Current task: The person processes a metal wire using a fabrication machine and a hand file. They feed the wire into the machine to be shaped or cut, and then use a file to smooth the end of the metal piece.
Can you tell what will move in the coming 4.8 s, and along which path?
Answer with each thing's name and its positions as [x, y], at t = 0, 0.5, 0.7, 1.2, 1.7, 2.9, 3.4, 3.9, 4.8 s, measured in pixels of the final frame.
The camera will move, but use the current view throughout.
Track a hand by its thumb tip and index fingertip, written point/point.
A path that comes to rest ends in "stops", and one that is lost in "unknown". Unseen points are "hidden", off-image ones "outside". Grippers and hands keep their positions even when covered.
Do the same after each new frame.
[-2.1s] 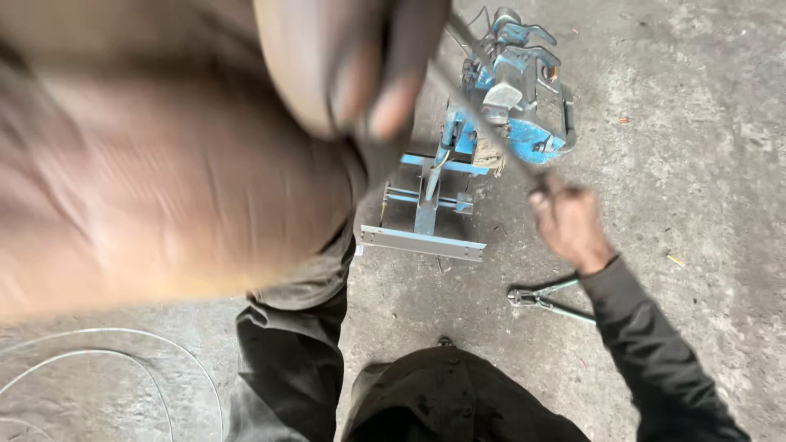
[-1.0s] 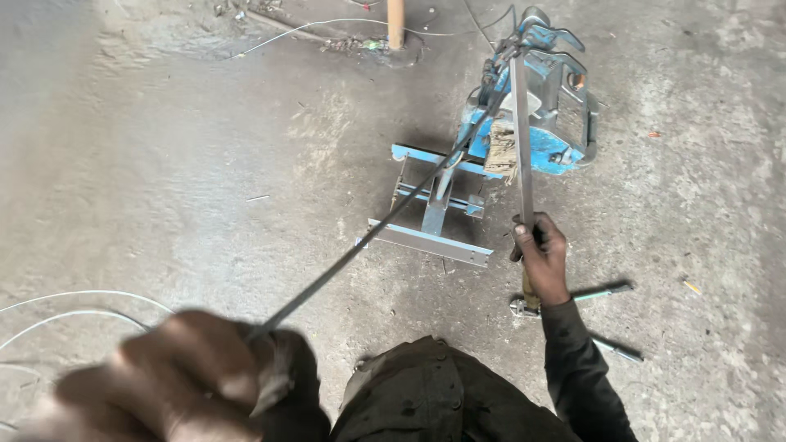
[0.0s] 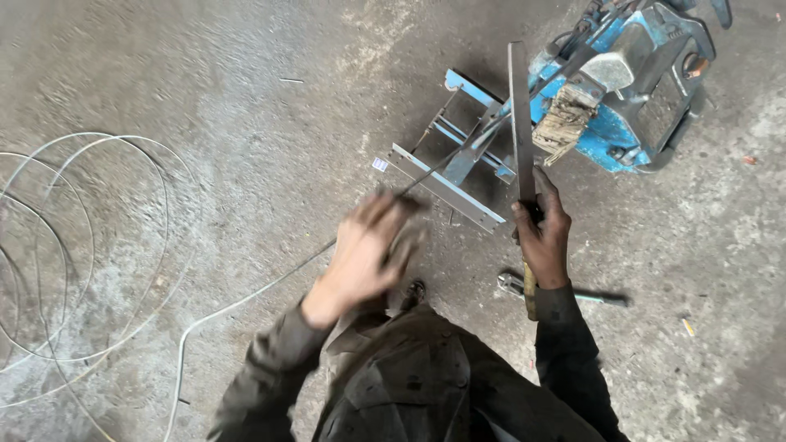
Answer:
flat metal file with wooden handle: [524, 178] [496, 169] [489, 171] [469, 141] [484, 173] [471, 164] [473, 151] [467, 184] [468, 178]
long coiled metal wire: [350, 236] [408, 222] [402, 233] [408, 222] [406, 226] [389, 231] [383, 232] [382, 228] [384, 236]
left hand: [409, 228]/[414, 211] [422, 213]/[434, 218] [428, 215]/[441, 226] [411, 210]/[432, 214] [421, 211]/[434, 217] [416, 203]/[431, 213] [407, 207]/[418, 217] [402, 207]/[413, 218] [408, 212]/[420, 226]
right hand: [513, 201]/[537, 164] [492, 201]/[505, 170] [486, 202]/[497, 170] [482, 189]/[486, 153] [485, 207]/[492, 176] [453, 198]/[466, 175] [468, 188]/[478, 159] [457, 213]/[466, 180] [463, 200]/[472, 177]

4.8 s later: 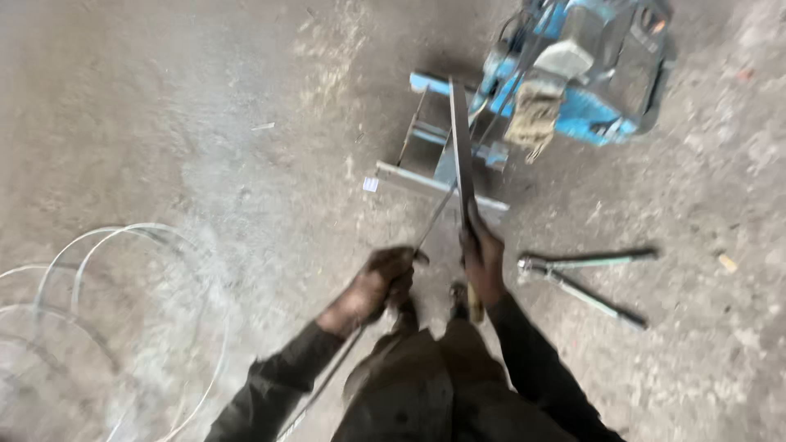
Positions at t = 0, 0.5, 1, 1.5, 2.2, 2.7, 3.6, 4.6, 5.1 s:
flat metal file with wooden handle: [465, 196] [461, 211] [458, 185] [473, 234] [442, 219] [451, 191] [459, 212] [499, 152] [462, 180]
long coiled metal wire: [391, 285] [389, 278] [390, 284] [403, 280] [417, 281] [394, 286] [395, 289] [429, 275] [423, 271]
left hand: [409, 255]/[425, 265] [405, 251]/[421, 261] [400, 257]/[416, 265] [410, 255]/[424, 264] [434, 253]/[440, 271] [417, 260]/[432, 267] [410, 259]/[425, 271] [427, 255]/[442, 266] [434, 246]/[447, 260]
right hand: [465, 220]/[469, 194] [462, 230]/[466, 199] [469, 232]/[469, 199] [473, 257]/[477, 227] [436, 234]/[442, 217] [438, 229]/[452, 205] [450, 233]/[463, 209] [433, 206]/[438, 193] [427, 224]/[427, 219]

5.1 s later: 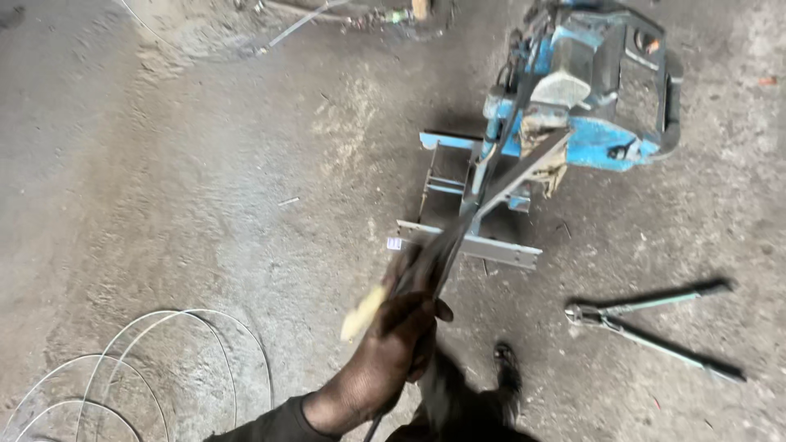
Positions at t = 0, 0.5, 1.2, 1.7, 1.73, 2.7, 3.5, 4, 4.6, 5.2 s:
flat metal file with wooden handle: [461, 227] [443, 274] [483, 294] [468, 247] [470, 241] [479, 309] [479, 277] [480, 243] [523, 299] [509, 262]
long coiled metal wire: [415, 331] [413, 343] [412, 349] [407, 374] [408, 374] [412, 355] [411, 363] [414, 364] [432, 363] [443, 374]
left hand: [424, 302]/[441, 317] [416, 314]/[434, 328] [424, 318]/[435, 333] [421, 339]/[433, 353] [421, 339]/[433, 353] [421, 323]/[435, 337] [425, 326]/[435, 341] [425, 335]/[438, 350] [446, 336]/[460, 350] [458, 337]/[471, 349]
right hand: [429, 277]/[429, 271] [433, 263]/[427, 266] [482, 315]/[487, 277] [479, 288]/[482, 253] [480, 289]/[484, 253] [483, 325]/[482, 286] [482, 306]/[484, 272] [490, 297]/[490, 264] [526, 316]/[520, 278] [527, 300]/[524, 267]

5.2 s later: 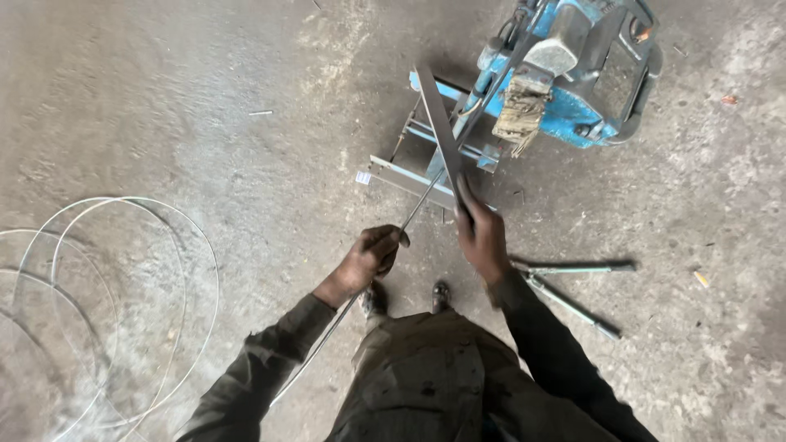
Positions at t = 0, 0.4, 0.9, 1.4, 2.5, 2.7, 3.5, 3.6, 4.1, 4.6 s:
flat metal file with wooden handle: [454, 172] [460, 195] [453, 231] [475, 138] [519, 210] [510, 252] [480, 188] [497, 220] [495, 206] [491, 172]
long coiled metal wire: [381, 255] [384, 261] [392, 260] [395, 267] [385, 244] [389, 233] [411, 253] [403, 253] [404, 237] [430, 234]
left hand: [398, 227]/[408, 239] [401, 238]/[412, 249] [406, 236]/[415, 251] [412, 247]/[423, 256] [402, 221]/[406, 240] [406, 212]/[411, 226] [428, 223]/[419, 238] [429, 223]/[420, 236] [423, 205]/[415, 216] [444, 208]/[438, 212]
right hand: [463, 209]/[466, 177] [469, 225]/[473, 196] [454, 243]/[458, 217] [442, 204]/[451, 189] [522, 232]/[510, 212] [516, 256]/[508, 249] [498, 218]/[499, 228] [502, 229]/[500, 231] [496, 215]/[495, 214] [497, 200]/[495, 194]

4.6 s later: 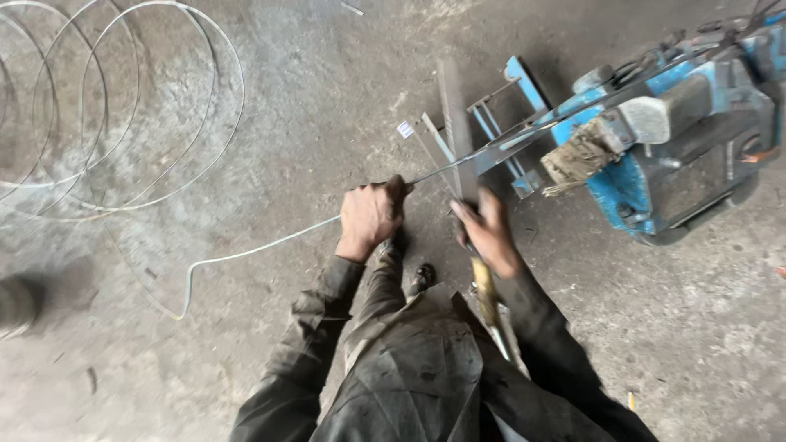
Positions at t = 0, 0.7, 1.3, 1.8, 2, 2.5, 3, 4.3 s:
flat metal file with wooden handle: [467, 184] [486, 219] [482, 186] [489, 205] [475, 171] [486, 218] [482, 163] [495, 194]
long coiled metal wire: [373, 203] [374, 207] [375, 205] [373, 195] [370, 191] [367, 187] [375, 188] [360, 178]
left hand: [400, 187]/[394, 187] [403, 193]/[391, 190] [401, 201]/[396, 196] [404, 183]/[389, 190] [398, 182]/[389, 184] [396, 174]/[390, 174] [400, 189]/[392, 190] [389, 176]/[380, 178]
right hand: [455, 212]/[458, 207] [471, 229]/[472, 212] [471, 213]/[472, 201] [474, 216]/[475, 204] [467, 202]/[468, 192] [467, 223]/[468, 206] [475, 204]/[478, 192] [480, 220]/[483, 207]

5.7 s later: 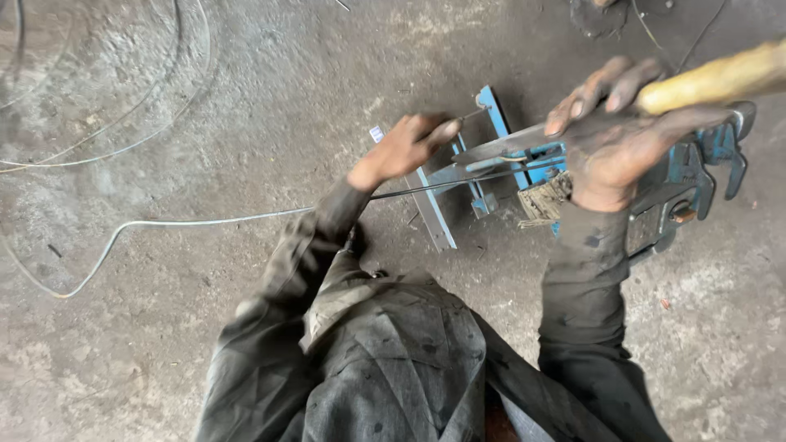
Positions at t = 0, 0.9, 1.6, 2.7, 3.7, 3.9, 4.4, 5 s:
flat metal file with wooden handle: [577, 125] [600, 249] [587, 233] [607, 213] [486, 254] [464, 259] [457, 243] [456, 229]
long coiled metal wire: [381, 196] [413, 210] [403, 206] [396, 202] [375, 130] stops
left hand: [453, 136]/[458, 138] [445, 202]/[431, 202] [436, 200]/[424, 197] [423, 191]/[407, 198] [432, 144]/[444, 151] [436, 150]/[450, 160] [456, 168]/[458, 180] [455, 156]/[455, 171]
right hand: [718, 118]/[613, 114] [651, 323]/[601, 275] [620, 262]/[600, 250] [696, 278]/[613, 228] [559, 366]/[551, 304] [455, 332]/[494, 343] [453, 327]/[457, 323] [455, 280]/[444, 272]

